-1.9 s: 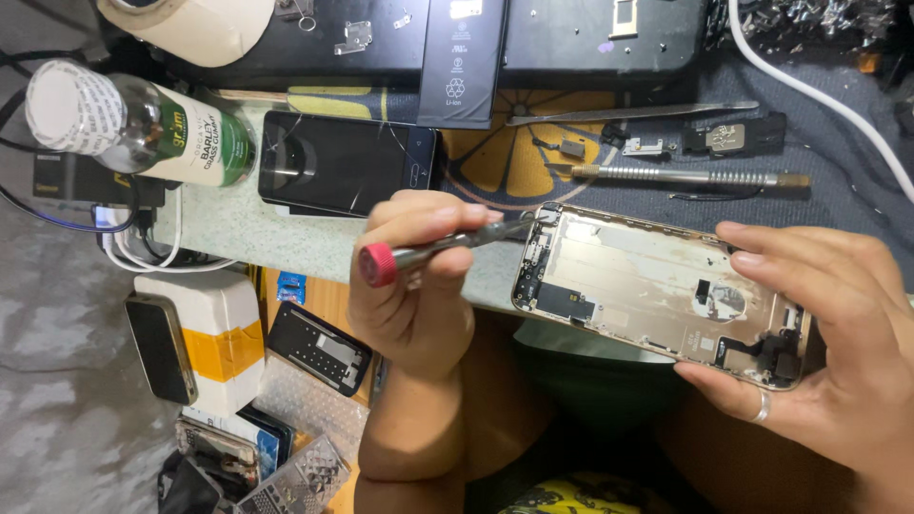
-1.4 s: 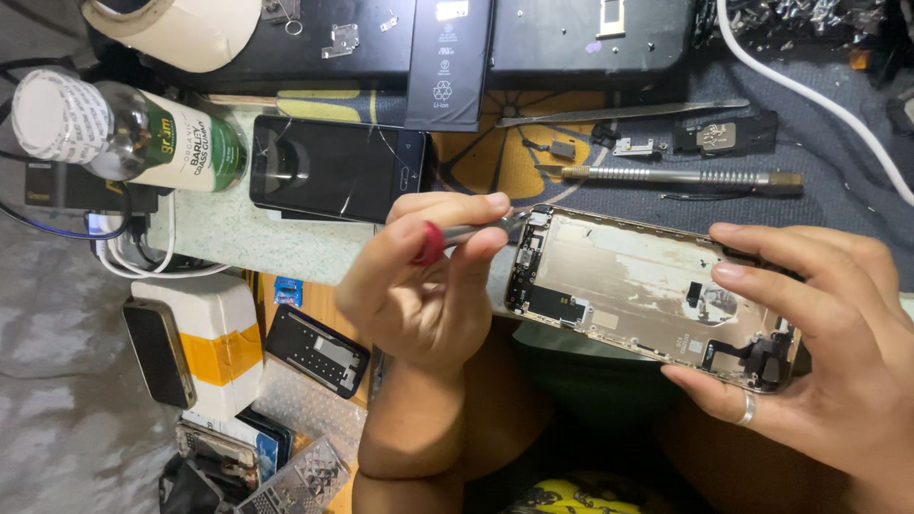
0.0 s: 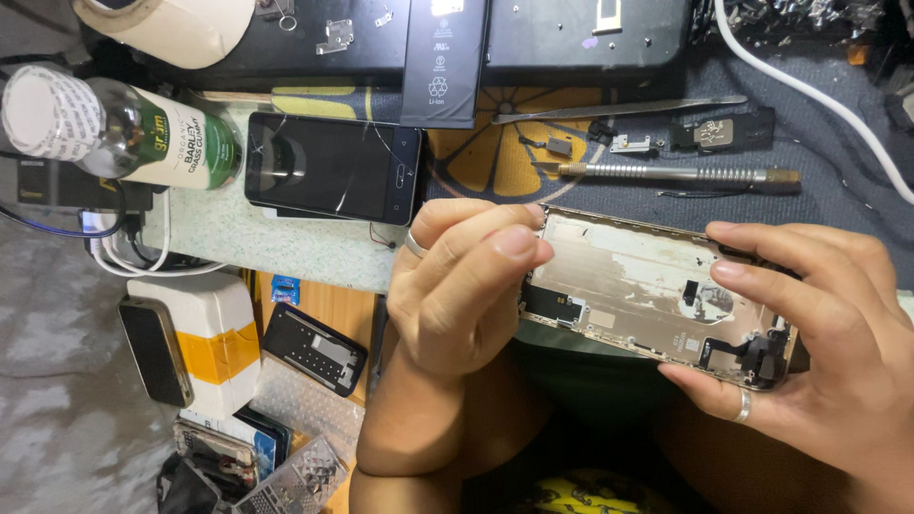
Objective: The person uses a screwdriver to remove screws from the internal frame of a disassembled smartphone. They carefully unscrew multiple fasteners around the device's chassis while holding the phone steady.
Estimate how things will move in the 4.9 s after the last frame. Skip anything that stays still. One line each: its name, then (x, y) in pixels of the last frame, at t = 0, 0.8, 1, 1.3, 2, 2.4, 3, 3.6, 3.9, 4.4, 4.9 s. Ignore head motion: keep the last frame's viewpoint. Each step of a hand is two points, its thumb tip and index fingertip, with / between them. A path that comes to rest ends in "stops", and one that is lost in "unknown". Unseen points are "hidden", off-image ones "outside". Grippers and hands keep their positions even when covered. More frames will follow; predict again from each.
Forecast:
gold smartphone chassis: (653, 297) (650, 298) (654, 298) (653, 295) (652, 296) (665, 294) (650, 273) (649, 273) (650, 269) (655, 273) (659, 277)
silver screwdriver with red cap: hidden (441, 194) (466, 240) (510, 243) (486, 216) (450, 193) (436, 253) (467, 255) (468, 245) (476, 239) (540, 281)
left hand: (541, 230)/(514, 226) (479, 202)/(362, 165) (511, 240)/(396, 212) (544, 237)/(487, 223) (530, 213)/(456, 172) (495, 199)/(369, 160) (482, 245)/(363, 224) (514, 244)/(411, 238) (513, 236)/(405, 228) (482, 248)/(470, 215) (514, 258)/(513, 223)
right hand: (666, 362)/(731, 258) (669, 360)/(741, 248) (669, 362)/(741, 251) (666, 362)/(734, 254) (664, 363)/(729, 259) (677, 360)/(751, 256) (668, 336)/(735, 243) (664, 332)/(728, 247) (666, 338)/(733, 246) (669, 335)/(737, 254) (669, 341)/(732, 264)

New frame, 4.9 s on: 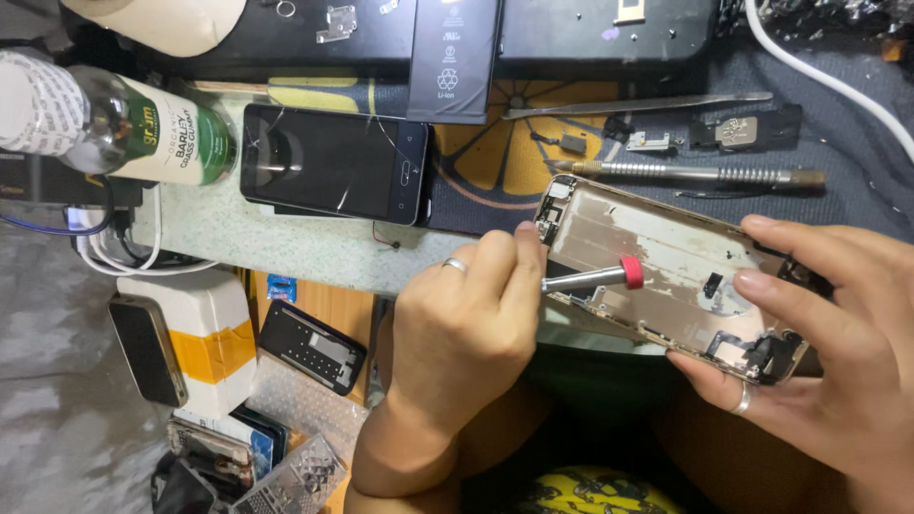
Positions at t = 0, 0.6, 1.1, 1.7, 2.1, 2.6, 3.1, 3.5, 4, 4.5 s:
silver screwdriver with red cap: (554, 284) (566, 287) (564, 288) (487, 285) (487, 291) (495, 302) (497, 309) (494, 294) (435, 302) (424, 291)
left hand: (526, 260)/(527, 223) (529, 275)/(525, 276) (530, 265)/(530, 266) (487, 273)/(486, 247) (486, 281)/(491, 252) (496, 300)/(498, 264) (498, 309)/(507, 278) (488, 299)/(499, 267) (479, 315)/(476, 280) (472, 297)/(367, 235)
right hand: (680, 344)/(756, 269) (683, 347)/(756, 277) (681, 340)/(756, 272) (691, 351)/(766, 265) (691, 356)/(757, 265) (689, 355)/(758, 261) (676, 345)/(734, 266) stops

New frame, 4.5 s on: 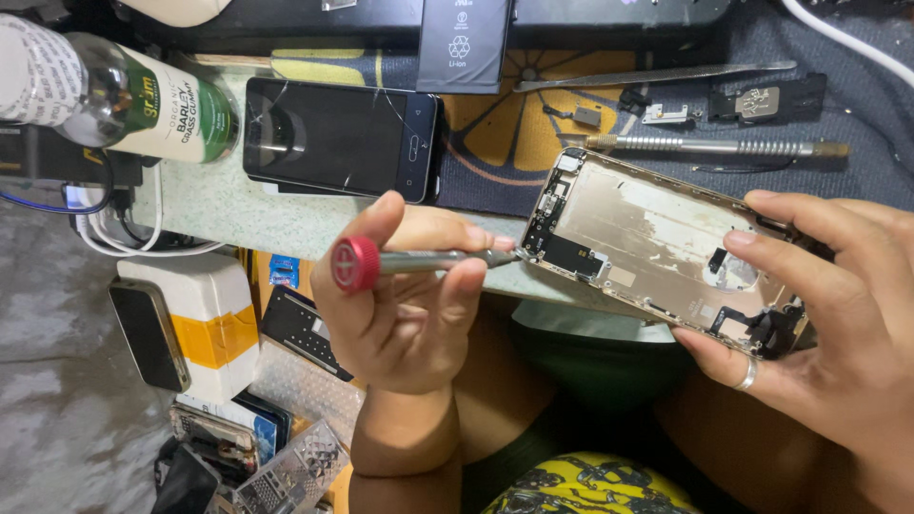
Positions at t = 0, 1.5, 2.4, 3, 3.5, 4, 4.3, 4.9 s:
gold smartphone chassis: (673, 253) (671, 255) (671, 256) (667, 252) (671, 253) (670, 253) (670, 252) (677, 232)
silver screwdriver with red cap: (431, 261) (495, 260) (510, 268) (516, 300) (506, 260) (521, 276) stops
left hand: (481, 268)/(373, 203) (525, 260)/(474, 236) (543, 269)/(494, 249) (538, 298)/(532, 301) (551, 267)/(521, 241) (554, 284)/(514, 287) (534, 271)/(505, 268) (523, 277)/(507, 277)
right hand: (682, 322)/(745, 233) (682, 322)/(742, 239) (683, 323)/(744, 239) (683, 314)/(737, 238) (679, 313)/(734, 234) (678, 309)/(731, 235) (682, 307)/(732, 236) (700, 296)/(736, 232)

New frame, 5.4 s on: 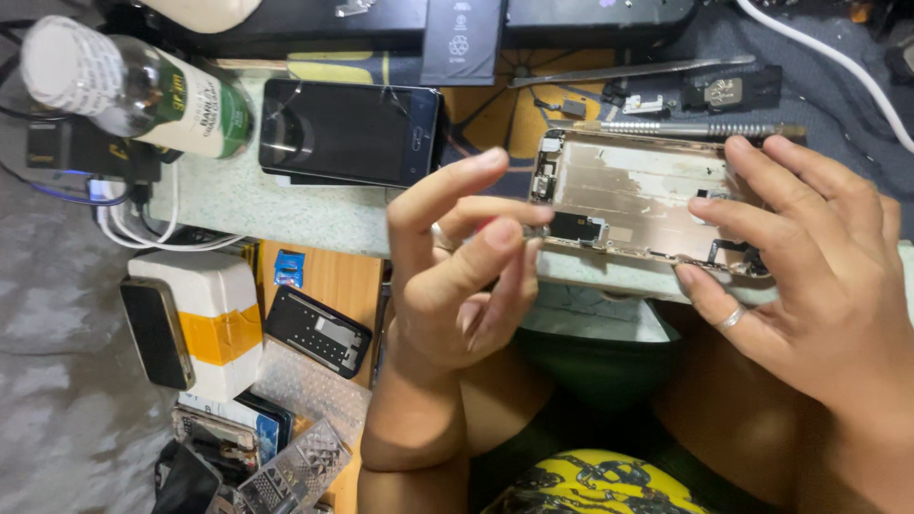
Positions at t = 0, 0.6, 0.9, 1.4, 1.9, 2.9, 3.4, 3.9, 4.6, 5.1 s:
gold smartphone chassis: (658, 203) (669, 198) (671, 198) (677, 195) (697, 184) (670, 193) (662, 196) (664, 203) (660, 220) (664, 223)
silver screwdriver with red cap: (523, 231) (535, 213) (518, 213) (515, 218) (632, 239) (428, 195) (510, 211) (522, 225) (490, 243) (483, 232)
left hand: (531, 232)/(514, 218) (564, 225)/(544, 201) (554, 220)/(503, 168) (553, 230)/(436, 196) (650, 256)/(546, 201) (433, 198)/(336, 159) (525, 226)/(431, 183) (533, 238)/(444, 193) (500, 250)/(402, 221) (486, 240)/(376, 201)
right hand: (684, 264)/(709, 202) (703, 267)/(713, 215) (703, 265)/(712, 215) (704, 264)/(720, 215) (715, 278)/(740, 245) (698, 262)/(744, 208) (696, 269)/(757, 193) (696, 274)/(772, 186) (694, 294)/(792, 206) (695, 291)/(802, 198)

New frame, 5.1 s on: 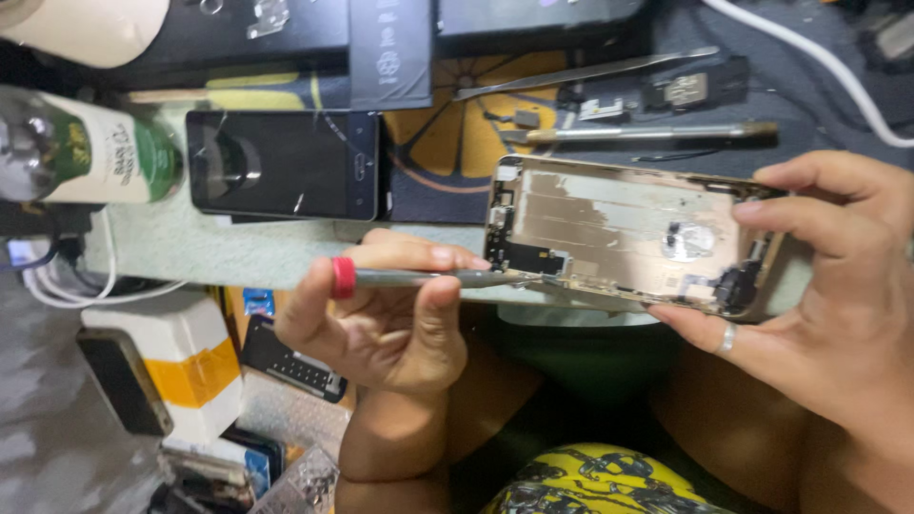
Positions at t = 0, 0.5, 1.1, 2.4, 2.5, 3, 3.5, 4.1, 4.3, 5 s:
gold smartphone chassis: (633, 237) (625, 238) (606, 243) (624, 235) (621, 235) (635, 343) (699, 282) (624, 238) (620, 223) (624, 242)
silver screwdriver with red cap: (440, 278) (425, 256) (419, 264) (406, 265) (403, 267) (386, 265) (381, 272) (375, 266) (379, 260) (390, 239)
left hand: (446, 284)/(315, 263) (418, 260)/(313, 208) (429, 273)/(324, 217) (406, 278)/(300, 229) (396, 276)/(291, 227) (367, 273)/(261, 226) (353, 283)/(252, 237) (366, 275)/(260, 230) (370, 269)/(267, 230) (392, 244)/(277, 219)
right hand: (672, 300)/(770, 205) (669, 307)/(723, 214) (557, 312)/(564, 291) (572, 335)/(569, 285) (570, 313)/(548, 274) (624, 414)/(612, 435) (849, 375)/(805, 343) (729, 223)/(692, 181) (698, 210)/(678, 163) (667, 280)/(681, 179)

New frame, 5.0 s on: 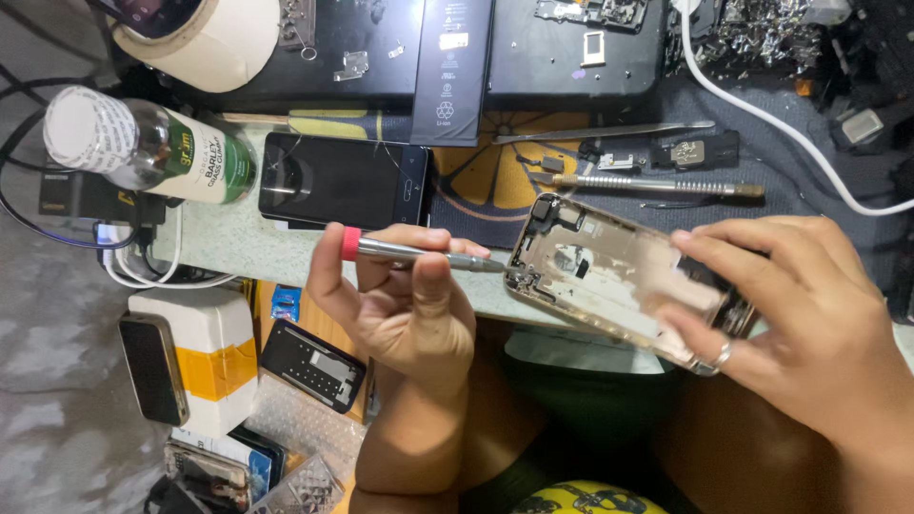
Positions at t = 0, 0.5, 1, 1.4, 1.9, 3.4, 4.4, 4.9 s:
gold smartphone chassis: (628, 283) (632, 283) (633, 285) (631, 286) (643, 288) (645, 277) stops
silver screwdriver with red cap: (428, 257) (448, 229) (514, 247) (480, 238) (485, 247) (457, 242) (453, 256) (468, 268)
left hand: (430, 261)/(338, 231) (459, 233)/(360, 212) (538, 248)/(482, 243) (503, 241)/(414, 240) (499, 251)/(407, 256) (470, 242)/(382, 230) (465, 261)/(387, 234) (491, 268)/(421, 251)
right hand: (665, 321)/(681, 233) (654, 360)/(672, 240) (661, 361)/(670, 239) (669, 364)/(670, 243) (674, 359)/(734, 205) (663, 341)/(696, 247) (670, 337)/(719, 242) (669, 333)/(714, 246)

